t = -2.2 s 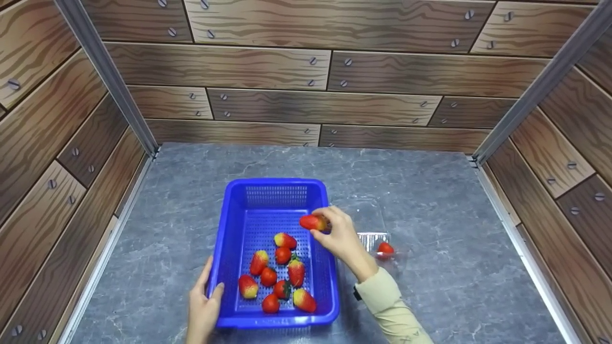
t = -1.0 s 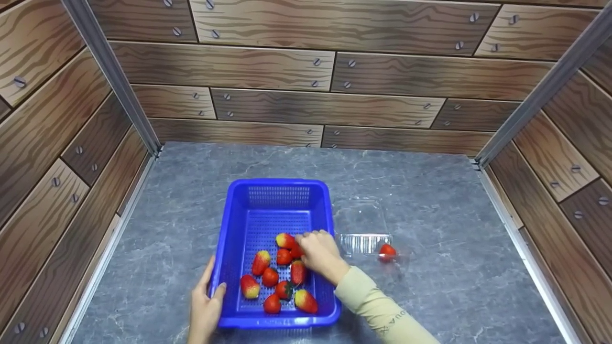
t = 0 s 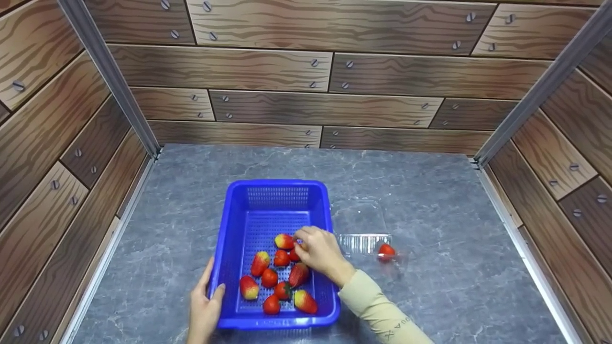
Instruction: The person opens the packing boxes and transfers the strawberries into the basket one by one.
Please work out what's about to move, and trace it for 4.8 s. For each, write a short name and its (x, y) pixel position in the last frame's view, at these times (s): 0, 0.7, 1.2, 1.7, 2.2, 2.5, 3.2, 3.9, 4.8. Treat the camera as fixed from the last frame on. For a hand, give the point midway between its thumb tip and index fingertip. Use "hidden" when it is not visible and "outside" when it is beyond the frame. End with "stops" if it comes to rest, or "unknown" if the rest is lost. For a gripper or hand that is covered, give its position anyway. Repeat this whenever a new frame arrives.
small round red strawberry: (385, 252) (385, 252) (385, 252) (385, 252) (385, 250) (384, 253) (378, 261) (374, 266) (372, 269)
right hand: (305, 244) (319, 229) (357, 223) (383, 236) (385, 247) (385, 251) (383, 261) (377, 267) (375, 271)

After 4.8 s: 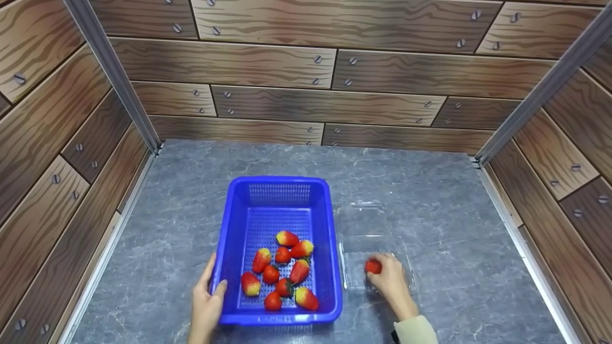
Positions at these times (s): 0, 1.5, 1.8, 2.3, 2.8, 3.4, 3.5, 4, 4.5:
small round red strawberry: (373, 267) (366, 234) (356, 226) (325, 220) (299, 221) (276, 230) (272, 233) (269, 242) (268, 243)
right hand: (376, 268) (369, 235) (359, 227) (328, 223) (302, 223) (282, 234) (281, 236) (278, 245) (279, 245)

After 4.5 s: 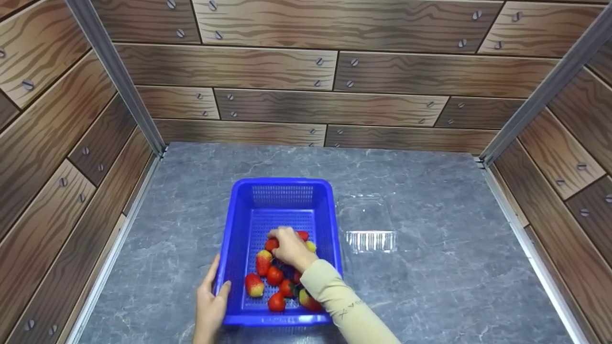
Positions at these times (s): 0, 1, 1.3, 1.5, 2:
right hand: (282, 247) (292, 238) stops

